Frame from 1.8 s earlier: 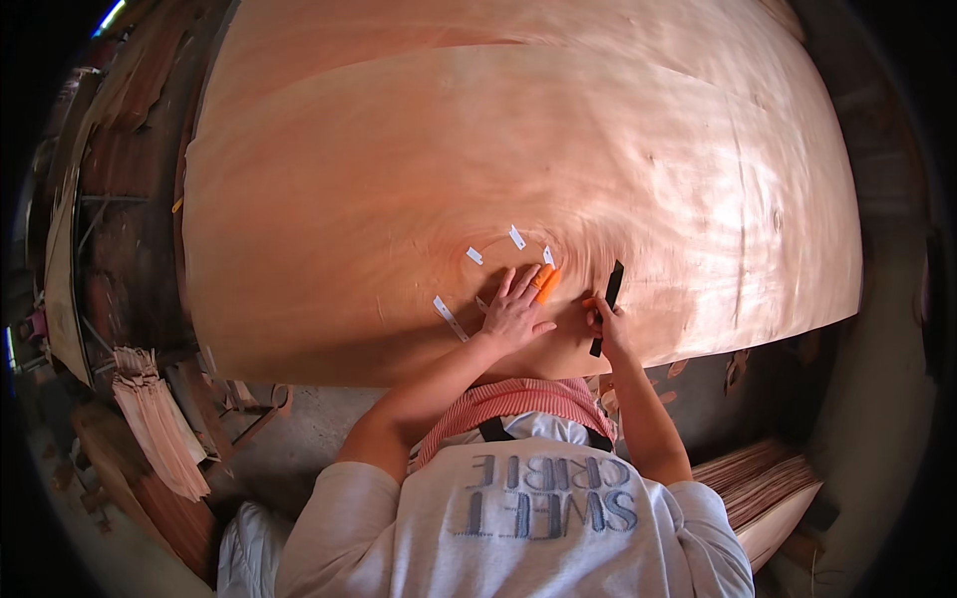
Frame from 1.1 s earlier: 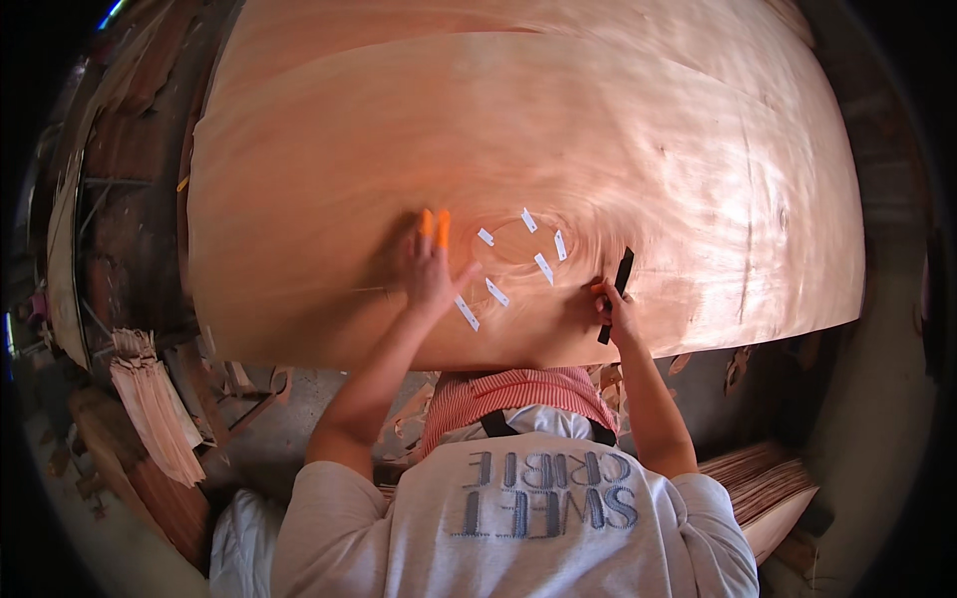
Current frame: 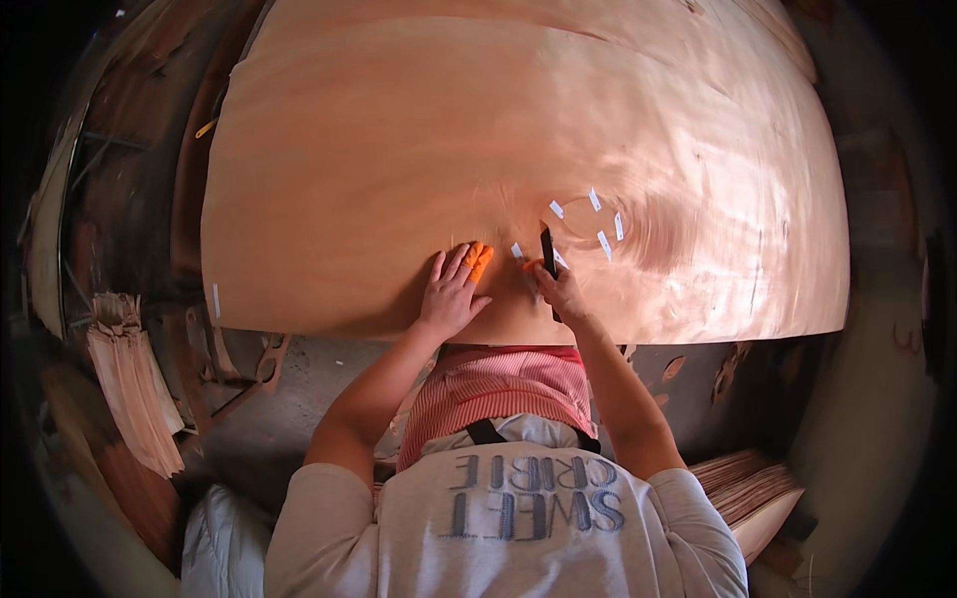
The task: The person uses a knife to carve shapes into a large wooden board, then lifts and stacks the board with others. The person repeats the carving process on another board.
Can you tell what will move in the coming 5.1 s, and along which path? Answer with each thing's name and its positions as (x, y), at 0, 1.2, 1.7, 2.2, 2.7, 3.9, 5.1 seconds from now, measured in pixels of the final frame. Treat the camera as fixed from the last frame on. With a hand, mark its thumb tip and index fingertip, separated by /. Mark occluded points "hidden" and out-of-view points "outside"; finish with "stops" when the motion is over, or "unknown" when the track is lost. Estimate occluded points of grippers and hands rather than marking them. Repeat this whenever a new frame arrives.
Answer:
black utility knife: (549, 262) (544, 324) (500, 284) (460, 451) (293, 504) outside outside
long black rod with green end: hidden hidden hidden outside outside outside (479, 588)
left hand: (487, 298)/(480, 259) (475, 284)/(488, 246) (472, 283)/(488, 243) (434, 379)/(466, 367) (358, 541)/(373, 553) outside/(313, 597) (246, 538)/(253, 533)
right hand: (537, 263)/(528, 267) (531, 327)/(534, 312) (506, 311)/(520, 286) (446, 460)/(460, 454) (289, 500)/(294, 499) outside/(294, 597) (298, 595)/(304, 592)

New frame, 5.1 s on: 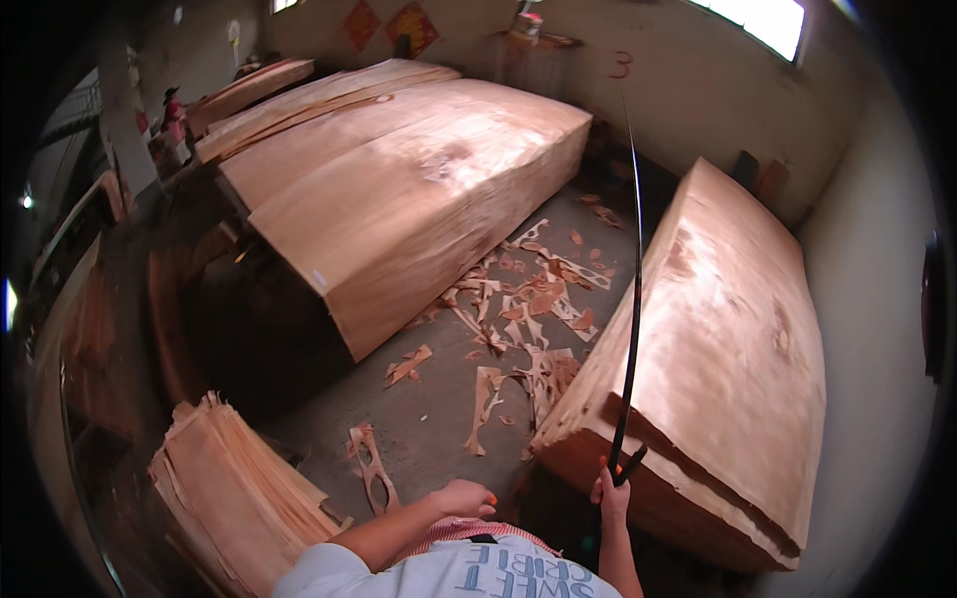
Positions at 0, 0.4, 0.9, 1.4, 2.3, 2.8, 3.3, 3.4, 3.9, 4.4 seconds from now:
black utility knife: (630, 465) (506, 375) (353, 339) (310, 267) (307, 202) (374, 299) (336, 277) (328, 265) (341, 259) (402, 301)
large veneer sheet with taped oval patch: (411, 176) (411, 176) (411, 176) (411, 176) (407, 197) (439, 210) (437, 204) (438, 199) (450, 204) (490, 246)
long black rod with green end: (637, 299) (517, 249) (424, 226) (401, 206) (383, 200) (345, 249) (307, 307) (319, 313) (340, 358) (404, 408)
left hand: (492, 512)/(493, 503) (417, 463)/(418, 455) (335, 373)/(339, 380) (289, 315)/(287, 317) (258, 288)/(264, 294) (276, 293)/(276, 301) (289, 273)/(294, 280) (291, 270)/(298, 278) (287, 275)/(298, 282) (334, 291)/(341, 297)
right hand: (605, 468)/(604, 461) (486, 378)/(484, 380) (353, 345)/(352, 350) (307, 269)/(305, 269) (301, 208)/(303, 209) (364, 307)/(365, 303) (325, 278)/(331, 280) (316, 267)/(325, 268) (325, 262)/(328, 266) (395, 295)/(388, 303)

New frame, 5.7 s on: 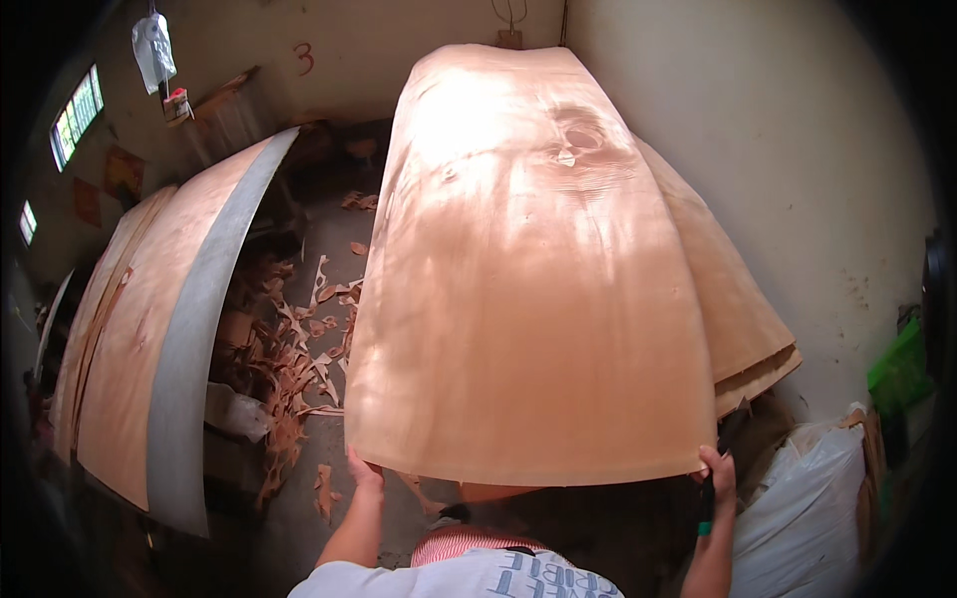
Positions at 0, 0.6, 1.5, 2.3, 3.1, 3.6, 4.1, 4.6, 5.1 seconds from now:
black utility knife: (728, 435) (797, 363) (789, 360) (761, 334) (765, 330) (759, 339) (759, 348) (806, 384) (818, 340)
large veneer sheet with taped oval patch: (531, 247) (593, 247) (573, 239) (559, 254) (567, 286) (570, 273) (586, 278) (579, 263) (586, 258)
long black rod with green end: (706, 505) (797, 416) (793, 400) (770, 377) (777, 367) (770, 377) (770, 386) (796, 362) (766, 230)
left hand: (345, 443)/(360, 432) (474, 446)/(482, 450) (520, 476)/(519, 468) (515, 435)/(518, 433) (535, 429)/(539, 431) (542, 437)/(548, 450) (623, 424)/(621, 395) (612, 432)/(608, 405) (614, 433)/(611, 402)
right hand: (705, 444)/(701, 456) (784, 374)/(786, 382) (778, 372)/(777, 370) (755, 345)/(758, 351) (759, 336)/(762, 329) (754, 346)/(757, 339) (756, 358)/(762, 345) (804, 388)/(810, 384) (815, 342)/(820, 338)

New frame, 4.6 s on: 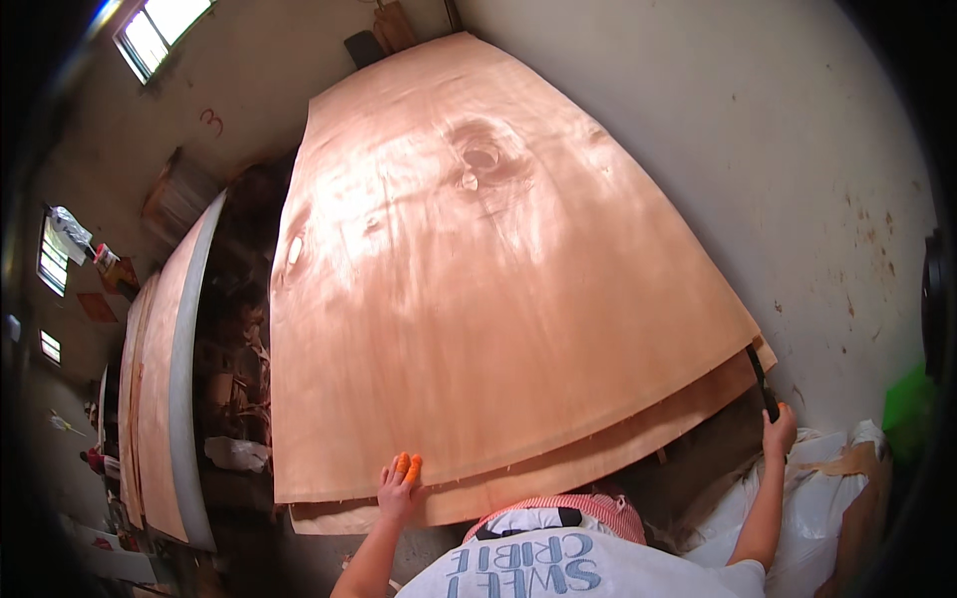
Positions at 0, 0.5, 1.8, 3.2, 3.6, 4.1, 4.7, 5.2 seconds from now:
black utility knife: (772, 407) (798, 333) (738, 362) (712, 365) (493, 455) (297, 439) (229, 431) (222, 445)
large veneer sheet with taped oval patch: (464, 262) (486, 244) (144, 361) stops
long black rod with green end: (758, 369) (695, 162) (626, 195) (553, 192) (362, 304) (246, 344) (185, 366) (169, 372)
left hand: (426, 489)/(415, 463) (425, 491)/(415, 462) (494, 168)/(470, 154) (370, 557)/(370, 550) outside outside (247, 587)/(253, 581) (200, 498)/(199, 495)
right hand: (766, 413)/(779, 407) (792, 337)/(801, 331) (726, 365)/(732, 369) (697, 382)/(707, 381) (482, 468)/(493, 476) (296, 452)/(310, 460) (231, 439)/(238, 445) (226, 453)/(229, 458)

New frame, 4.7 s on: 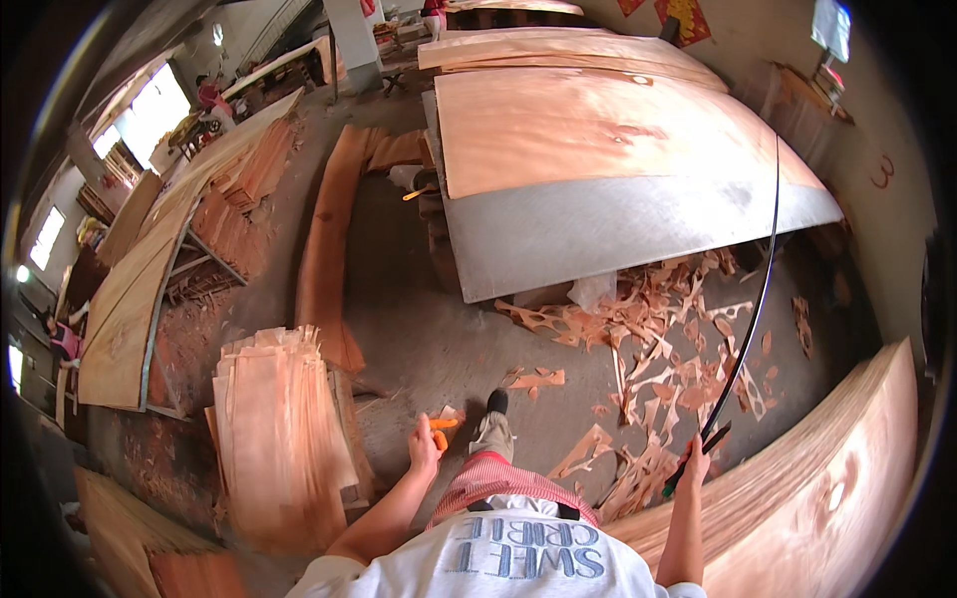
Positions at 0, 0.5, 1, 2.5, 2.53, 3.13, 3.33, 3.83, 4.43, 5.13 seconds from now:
black utility knife: (715, 440) (681, 386) (680, 349) (658, 270) (653, 263) (591, 283) (612, 297) (677, 377) (739, 558) (745, 554)
large veneer sheet with taped oval patch: (822, 523) (822, 523) (822, 523) (822, 523) (822, 523) (822, 523) (822, 523) (822, 523) (822, 523) (855, 500)
long black rod with green end: (766, 284) (721, 197) (710, 190) (684, 161) (681, 158) (600, 153) (868, 241) stops
large veneer sheet with dark knot hole: (598, 127) (598, 127) (560, 117) (580, 146) (581, 145) (860, 237) stops
left hand: (426, 415)/(443, 430) (574, 297)/(567, 276) (474, 216)/(457, 198) (517, 257)/(499, 268) (524, 254)/(509, 266) (482, 199)/(475, 200) (512, 204)/(511, 204) (625, 310)/(625, 309) (693, 322)/(689, 322) (755, 348)/(751, 348)
right hand: (700, 435)/(692, 449) (666, 387)/(662, 397) (664, 351)/(661, 359) (649, 273)/(637, 279) (644, 264)/(632, 270) (586, 281)/(588, 283) (607, 299)/(608, 296) (672, 381)/(676, 376) (735, 548)/(735, 564) (739, 547)/(742, 556)

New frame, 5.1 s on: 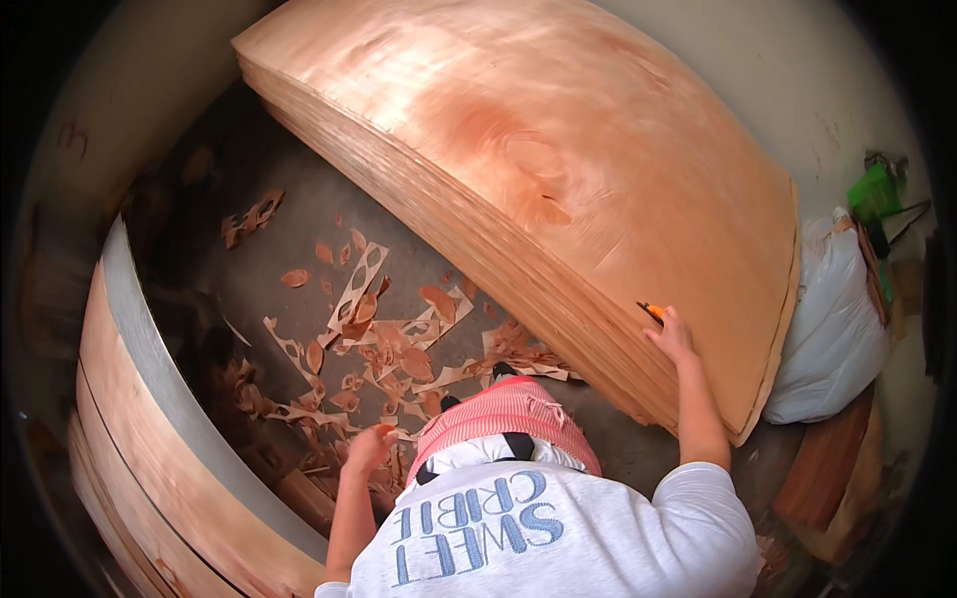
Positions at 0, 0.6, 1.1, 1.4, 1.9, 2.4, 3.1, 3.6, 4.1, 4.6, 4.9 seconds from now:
black utility knife: (652, 312) (682, 314) (601, 226) (580, 214) (580, 193) (560, 191) (291, 328) (212, 426) (188, 399) (167, 379) (200, 366)
large veneer sheet with dark knot hole: (138, 463) (138, 463) (138, 463) (138, 463) (138, 463) (138, 463) (138, 463) (112, 516) (122, 512) (117, 532) (153, 548)
left hand: (396, 437)/(390, 431) (423, 414)/(418, 410) (417, 423)/(412, 422) (425, 434)/(420, 432) (443, 444)/(438, 444) (425, 451)/(425, 453) (294, 524)/(294, 505) (333, 546)/(322, 526) (323, 550)/(323, 543) (337, 555)/(338, 548) (379, 554)/(378, 544)
right hand: (649, 330)/(655, 315) (687, 324)/(688, 311) (596, 240)/(590, 236) (569, 211)/(562, 211) (568, 197)/(566, 201) (548, 176)/(535, 176) (299, 329)/(288, 317) (220, 416)/(207, 416) (189, 404)/(197, 398) (169, 390)/(173, 388) (200, 376)/(205, 373)

